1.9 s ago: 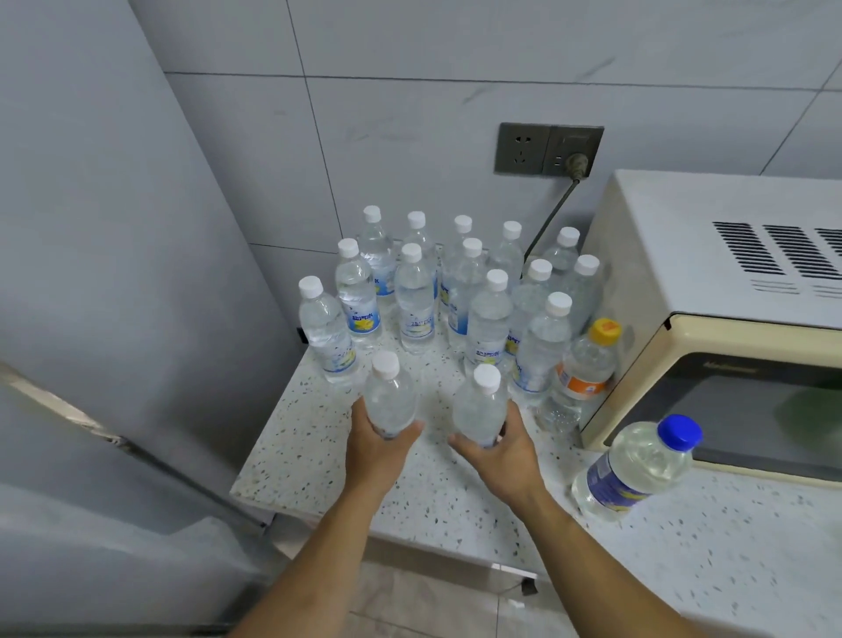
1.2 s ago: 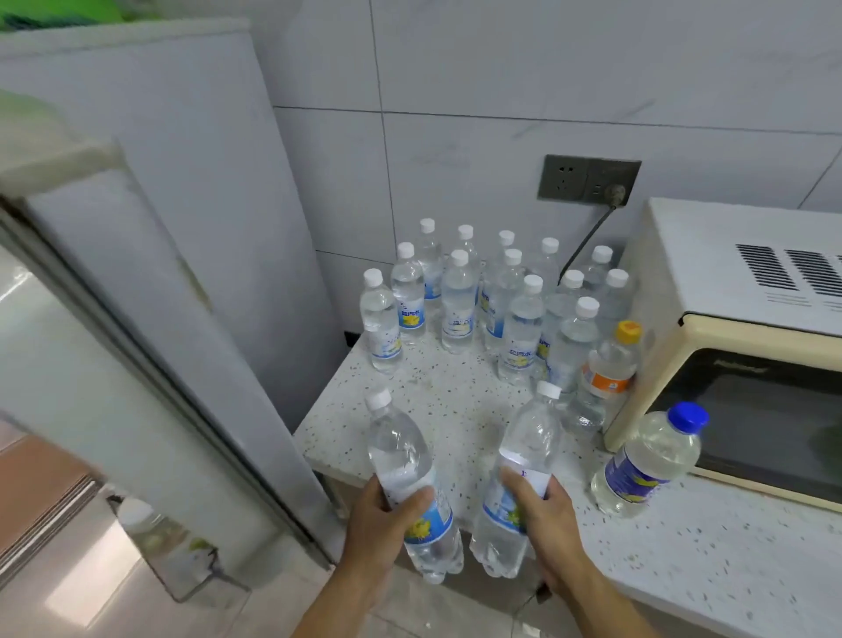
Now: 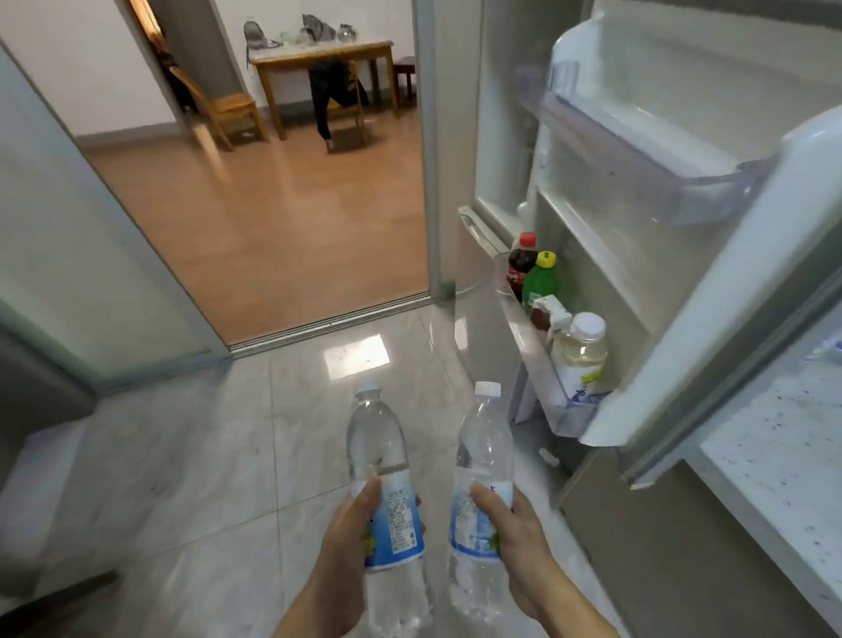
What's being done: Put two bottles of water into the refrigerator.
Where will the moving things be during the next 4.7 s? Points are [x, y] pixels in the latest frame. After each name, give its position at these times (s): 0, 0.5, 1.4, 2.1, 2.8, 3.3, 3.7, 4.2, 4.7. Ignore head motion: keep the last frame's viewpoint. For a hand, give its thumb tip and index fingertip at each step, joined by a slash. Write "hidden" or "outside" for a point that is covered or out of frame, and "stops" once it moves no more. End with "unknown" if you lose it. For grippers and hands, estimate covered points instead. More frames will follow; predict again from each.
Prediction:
clear water bottle with white cap and blue label: [387, 513] [270, 377] [378, 223] [439, 163] [491, 112] [533, 57] [554, 42] [588, 62] [600, 91]
clear water bottle with white cap and blue label: [480, 502] [351, 369] [426, 230] [476, 187] [514, 115] [564, 62] [575, 45] [598, 61] [612, 66]
left hand: [382, 483]/[409, 497] [262, 351]/[293, 364] [377, 202]/[390, 230] [442, 149]/[455, 165] [493, 121]/[505, 99] [530, 80]/[537, 41] [559, 47]/[558, 15] [572, 90]/[573, 76] [598, 76]/[599, 76]
right hand: [458, 492]/[457, 484] [332, 359]/[342, 363] [421, 226]/[419, 223] [471, 178]/[488, 180] [499, 112]/[529, 104] [544, 73]/[577, 58] [566, 42]/[589, 25] [580, 73]/[606, 64] [589, 76]/[623, 66]

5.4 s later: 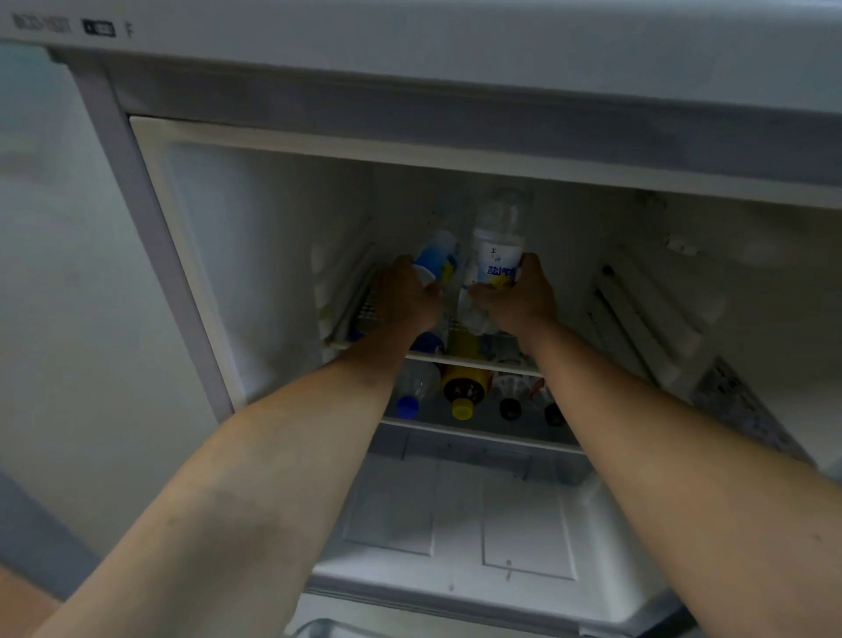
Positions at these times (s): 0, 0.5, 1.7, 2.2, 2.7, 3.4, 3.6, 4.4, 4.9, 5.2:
clear water bottle with white cap and blue label: [438, 259] [408, 252] hidden [399, 218] [395, 220] [396, 221] [396, 221] hidden hidden hidden
clear water bottle with white cap and blue label: [495, 259] [485, 253] [445, 225] [439, 221] [432, 223] [437, 227] [437, 227] hidden hidden hidden
right hand: [467, 284]/[502, 264] [460, 281]/[494, 257] [429, 253]/[458, 229] [429, 254]/[451, 238] [438, 255]/[456, 236] [517, 308]/[513, 303] [556, 435]/[558, 426] unknown

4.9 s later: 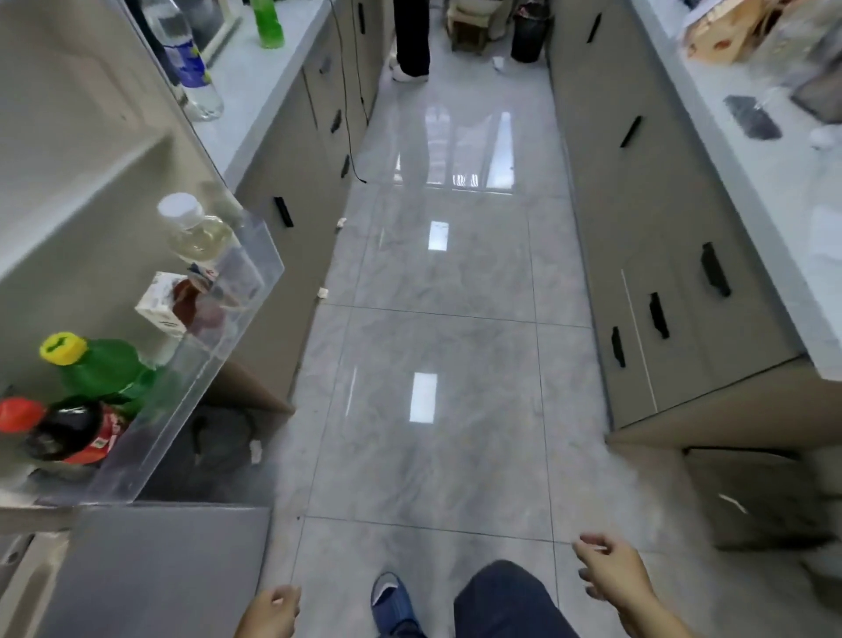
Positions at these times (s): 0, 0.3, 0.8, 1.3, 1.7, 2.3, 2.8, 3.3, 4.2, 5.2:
clear water bottle with white cap and pale label: hidden hidden hidden hidden outside outside outside outside [112, 140] [222, 210]
clear water bottle with white cap and pale label: hidden hidden hidden [18, 112] [18, 112] [18, 112] [18, 112] [43, 129] [107, 131] [200, 161]
left hand: [298, 592]/[298, 612] [337, 468]/[338, 482] [386, 371]/[390, 377] [347, 330]/[354, 333] [312, 237]/[319, 242] [253, 193]/[259, 195] outside outside [75, 51]/[57, 76] [235, 146]/[208, 160]

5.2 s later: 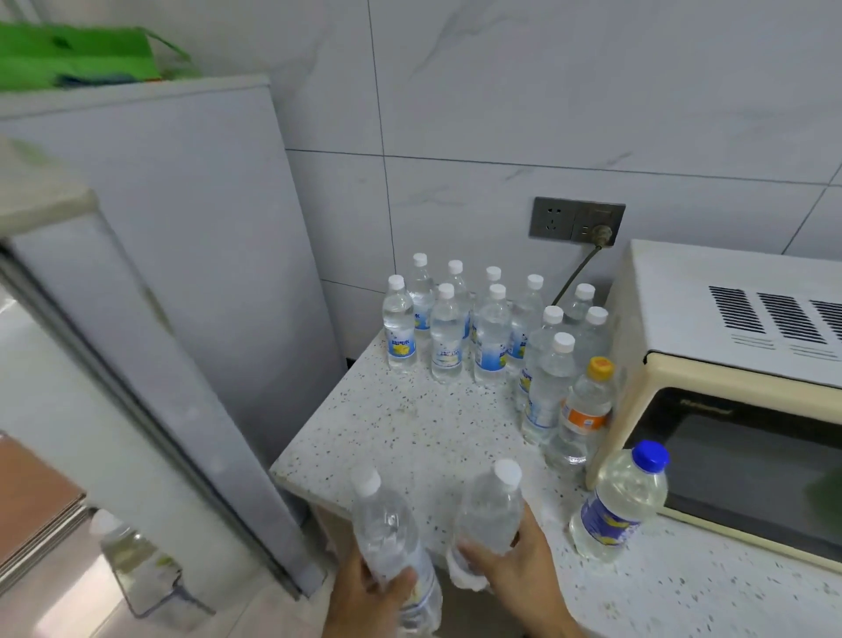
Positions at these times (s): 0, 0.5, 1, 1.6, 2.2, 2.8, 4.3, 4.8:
clear water bottle with white cap and pale label: [393, 550] hidden hidden outside outside outside [122, 195] [160, 185]
clear water bottle with white cap and pale label: [485, 524] hidden hidden outside outside outside [158, 202] [182, 191]

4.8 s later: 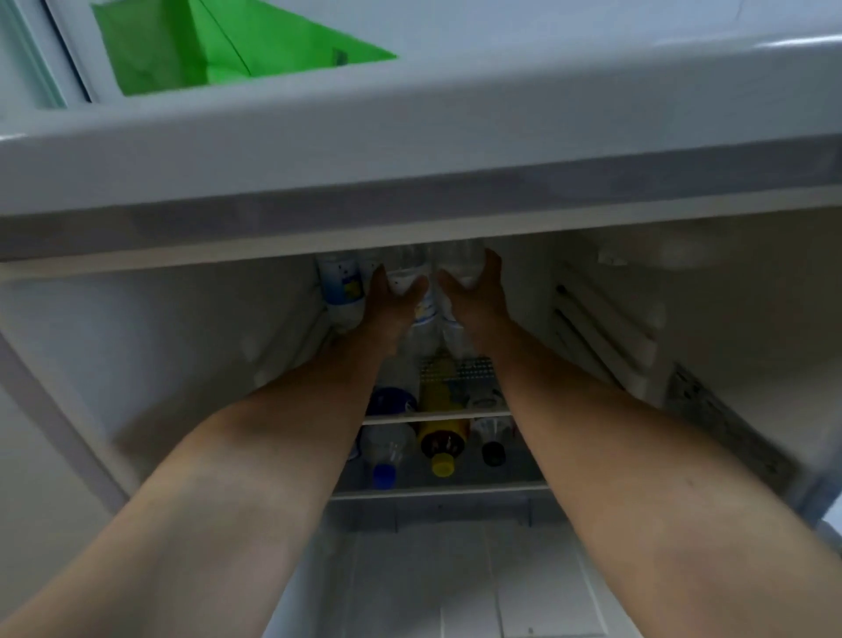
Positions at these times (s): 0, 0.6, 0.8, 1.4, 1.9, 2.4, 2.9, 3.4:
clear water bottle with white cap and pale label: [458, 296] [458, 279] [455, 276] [458, 290] [462, 284] [462, 284] hidden hidden
left hand: [424, 275]/[377, 265] [437, 311]/[406, 289] [432, 310]/[399, 284] [420, 314]/[413, 313] [427, 323]/[415, 323] outside outside outside
right hand: [438, 269]/[484, 247] [441, 306]/[470, 291] [443, 306]/[471, 289] [458, 314]/[467, 308] [491, 339]/[482, 330] outside unknown

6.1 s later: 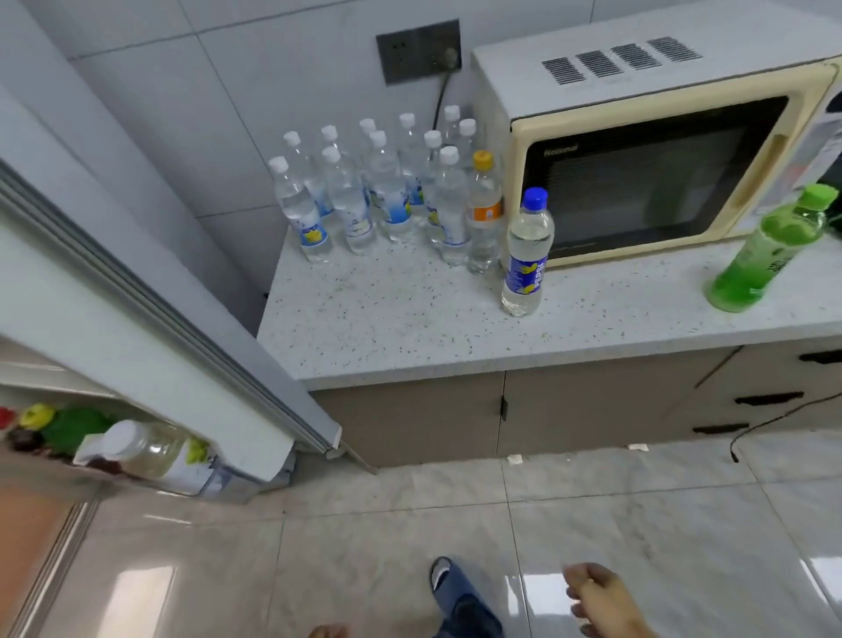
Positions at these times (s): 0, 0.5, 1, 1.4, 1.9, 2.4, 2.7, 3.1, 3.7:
clear water bottle with white cap and pale label: [349, 201] [349, 201] [349, 201] [349, 201] [360, 215] [351, 264] [349, 292] [346, 325] [345, 368]
clear water bottle with white cap and blue label: [389, 189] [389, 189] [389, 189] [389, 189] [393, 197] [397, 232] [404, 263] [402, 274] [428, 299]

